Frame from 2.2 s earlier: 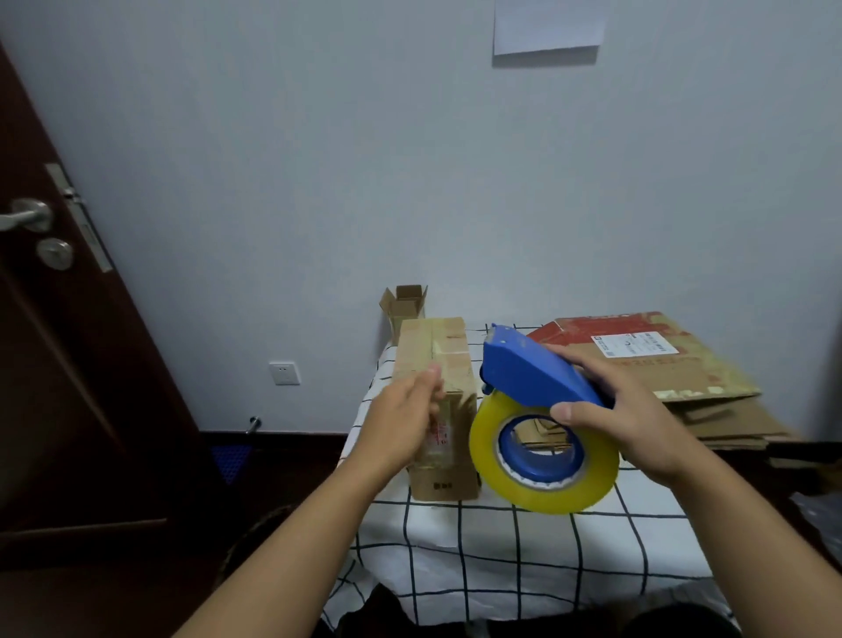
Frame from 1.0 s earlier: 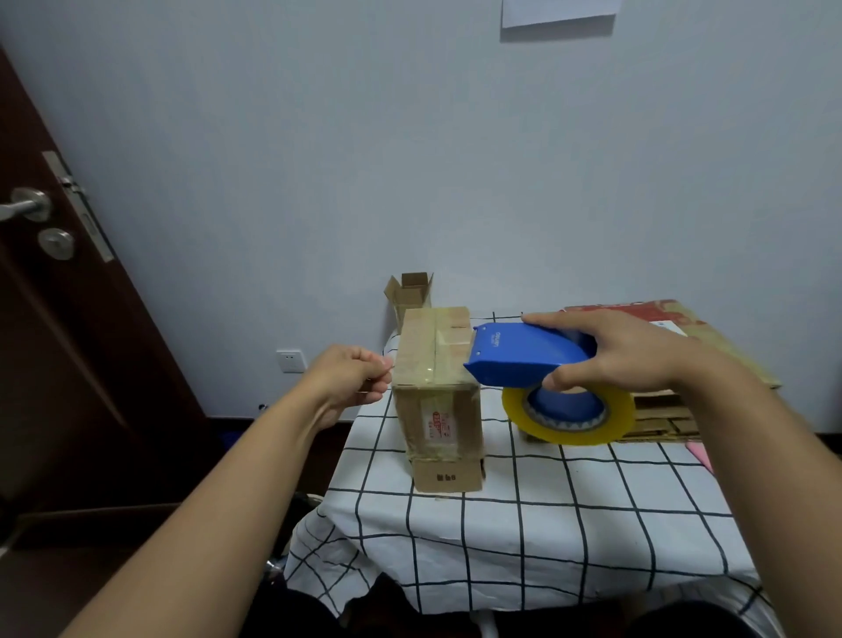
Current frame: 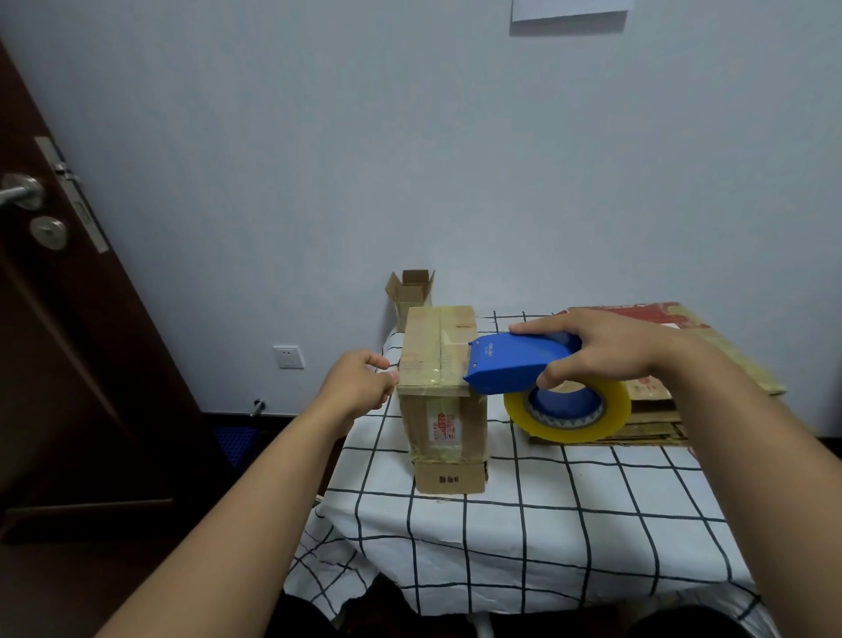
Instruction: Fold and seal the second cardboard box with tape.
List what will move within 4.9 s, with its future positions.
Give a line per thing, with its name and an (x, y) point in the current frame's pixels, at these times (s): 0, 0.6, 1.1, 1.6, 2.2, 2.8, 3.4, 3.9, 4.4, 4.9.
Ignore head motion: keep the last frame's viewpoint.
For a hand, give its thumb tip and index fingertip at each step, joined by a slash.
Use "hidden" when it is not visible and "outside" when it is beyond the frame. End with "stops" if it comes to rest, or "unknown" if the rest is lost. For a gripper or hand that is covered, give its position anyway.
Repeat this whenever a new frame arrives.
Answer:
blue tape dispenser with yellow tape roll: (553, 381) (543, 393) (547, 402) (555, 403) (562, 428) (539, 447) (523, 407) (509, 409) stops
narrow plain brown cardboard box: (442, 392) (443, 393) (440, 388) (435, 389) (427, 390) (423, 393) (418, 392) stops
left hand: (394, 373)/(388, 368) (443, 396)/(440, 355) (443, 405)/(448, 381) (435, 416)/(453, 375) (424, 443)/(449, 401) (422, 457)/(447, 412) (440, 450)/(429, 410) (454, 422)/(433, 421) (460, 435)/(432, 414) (440, 447)/(411, 411)
right hand: (539, 378)/(505, 327) (535, 390)/(503, 339) (546, 402)/(513, 344) (547, 406)/(511, 349) (548, 427)/(513, 379) (503, 439)/(480, 398) (506, 395)/(516, 358) (496, 415)/(534, 380) (504, 422)/(533, 380) (502, 414)/(526, 376)

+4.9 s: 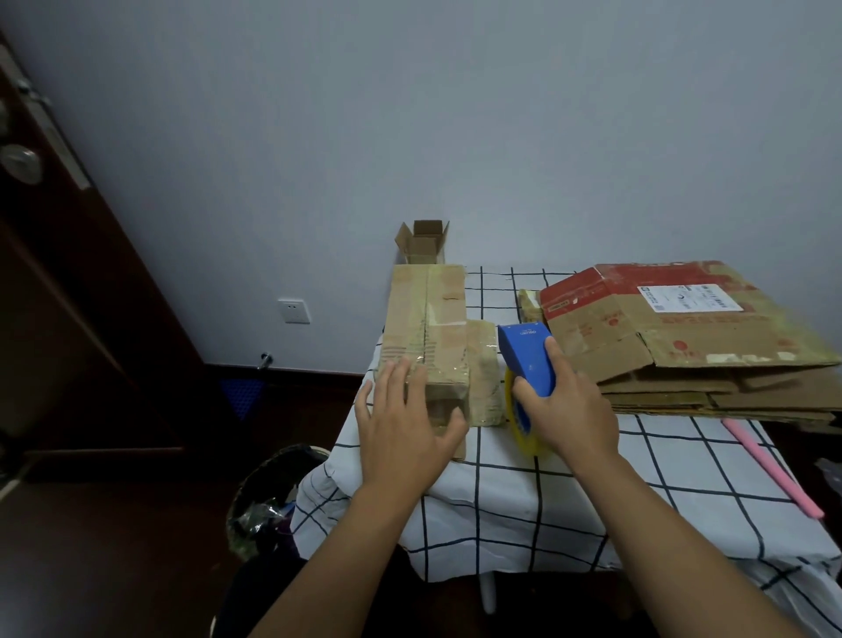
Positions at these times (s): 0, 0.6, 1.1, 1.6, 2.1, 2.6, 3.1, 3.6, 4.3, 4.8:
blue tape dispenser with yellow tape roll: (528, 368) (527, 370) (527, 368) (529, 369) (528, 370) (528, 370) (528, 369) (527, 370) (510, 300) (439, 298)
left hand: (454, 411)/(422, 372) (440, 412)/(421, 371) (466, 390)/(437, 377) (469, 396)/(438, 383) (455, 375)/(440, 377) (466, 387)/(433, 384) (463, 396)/(434, 382) (458, 396)/(434, 382) (440, 380)/(435, 377) (413, 397)/(402, 377)
right hand: (522, 378)/(550, 337) (521, 378)/(551, 338) (520, 378)/(549, 338) (521, 378)/(550, 337) (520, 378)/(550, 337) (521, 379)/(551, 338) (520, 380)/(551, 339) (520, 381)/(551, 339) (511, 301)/(550, 250) (431, 302)/(467, 245)

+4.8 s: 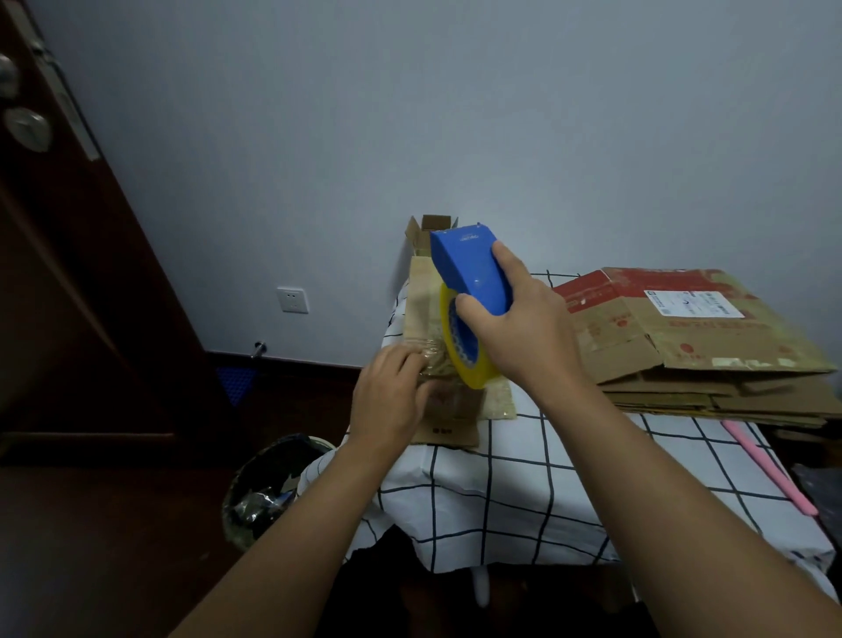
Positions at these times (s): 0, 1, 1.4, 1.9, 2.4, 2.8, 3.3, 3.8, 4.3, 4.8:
left hand: (432, 388)/(423, 367) (403, 377)/(414, 362) (406, 377)/(405, 377) (397, 378)/(405, 381) (398, 387)/(401, 385) (405, 391)/(406, 384) (417, 393)/(406, 390) (389, 381)/(393, 385) (399, 386)/(402, 380) (415, 373)/(415, 363)

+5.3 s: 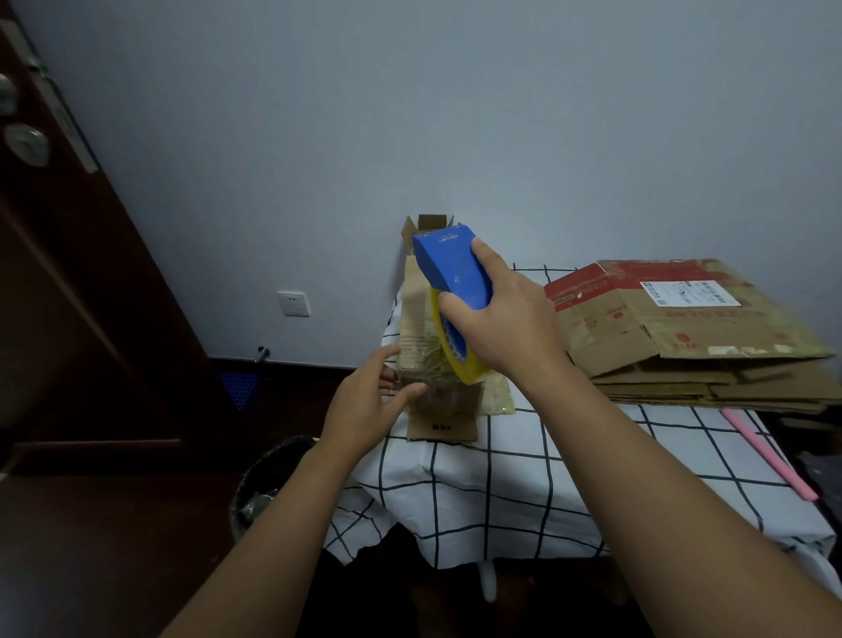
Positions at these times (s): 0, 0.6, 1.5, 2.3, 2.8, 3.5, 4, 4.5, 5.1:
blue tape dispenser with yellow tape roll: (457, 285) (455, 285) (459, 286) (545, 348) (563, 404) (545, 444) stops
narrow plain brown cardboard box: (432, 347) (431, 347) (433, 348) (444, 336) (422, 321) (429, 275) (446, 309) (453, 297) (477, 265)
left hand: (420, 385)/(403, 349) (394, 377)/(398, 369) (410, 380)/(407, 361) (497, 354)/(442, 330) (420, 317)/(378, 294) (353, 323)/(395, 310) (387, 340)/(407, 346) (437, 276)/(432, 285) (440, 231)/(463, 241)
right hand: (447, 289)/(479, 233) (448, 290)/(478, 234) (450, 288)/(483, 233) (545, 357)/(573, 310) (549, 443)/(530, 383) (529, 272)/(484, 300) (509, 318)/(489, 325) (513, 277)/(469, 291) (495, 291)/(499, 269)

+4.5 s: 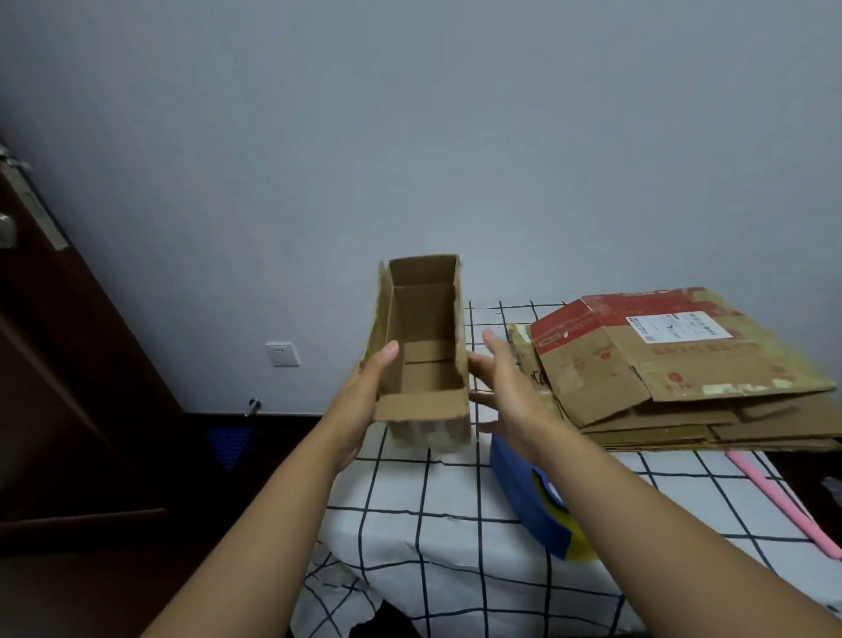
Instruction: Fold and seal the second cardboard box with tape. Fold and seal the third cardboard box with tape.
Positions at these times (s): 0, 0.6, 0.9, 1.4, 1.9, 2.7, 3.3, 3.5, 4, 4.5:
narrow plain brown cardboard box: (424, 358) (455, 313) (451, 309) (455, 269) (504, 246) (492, 269) (478, 262) (477, 254) stops
left hand: (399, 343)/(404, 343) (413, 284)/(439, 290) (441, 337)/(405, 346) (473, 315)/(442, 306) (484, 276)/(453, 256) (478, 317)/(458, 288) (485, 324)/(472, 293) (505, 322)/(490, 288) (592, 367)/(570, 322) (619, 419)/(604, 358)
right hand: (484, 333)/(441, 349) (476, 338)/(479, 314) (509, 280)/(496, 283) (509, 229)/(500, 235) (539, 261)/(559, 232) (516, 309)/(546, 284) (502, 304)/(523, 277) (515, 302)/(531, 266) (601, 336)/(612, 294) (692, 418)/(698, 363)

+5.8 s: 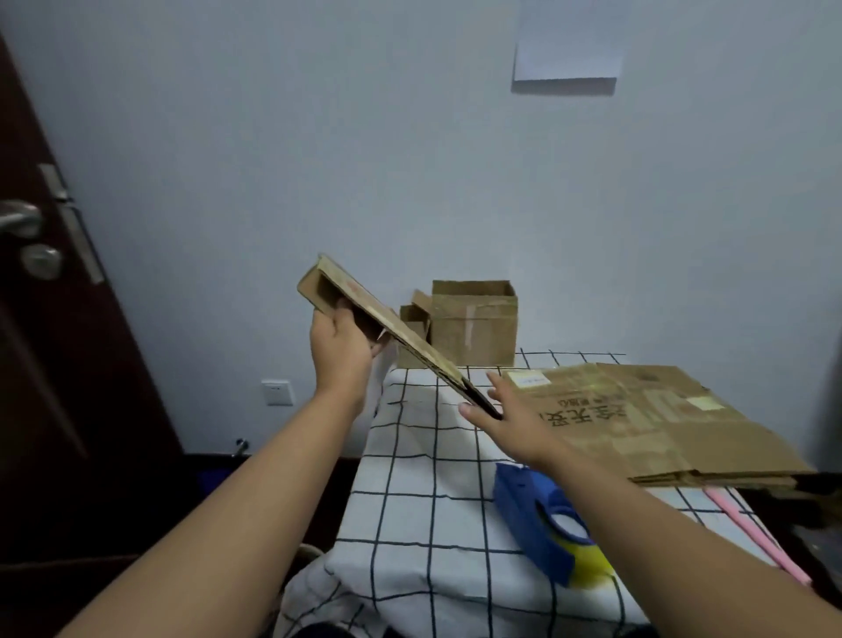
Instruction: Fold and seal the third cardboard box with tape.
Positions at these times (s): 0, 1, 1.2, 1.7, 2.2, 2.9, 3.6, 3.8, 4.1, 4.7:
red and brown printed cardboard box: (399, 337) (424, 369) (438, 381) (451, 392) (450, 391) (453, 391) (452, 391) (453, 392) (451, 395) (452, 403)
left hand: (339, 304)/(353, 293) (332, 327)/(343, 336) (347, 326)/(355, 334) (398, 331)/(391, 320) (401, 338)/(393, 323) (391, 311)/(393, 311) (383, 320)/(394, 315) (380, 309)/(392, 324) (392, 330)/(378, 314) (424, 341)/(410, 339)
right hand: (459, 405)/(485, 371) (515, 318)/(507, 338) (527, 312)/(524, 334) (505, 327)/(517, 318) (504, 336)/(501, 341) (524, 306)/(517, 306) (500, 313)/(484, 297) (497, 298)/(491, 295) (495, 329)/(514, 293) (494, 339)/(483, 320)

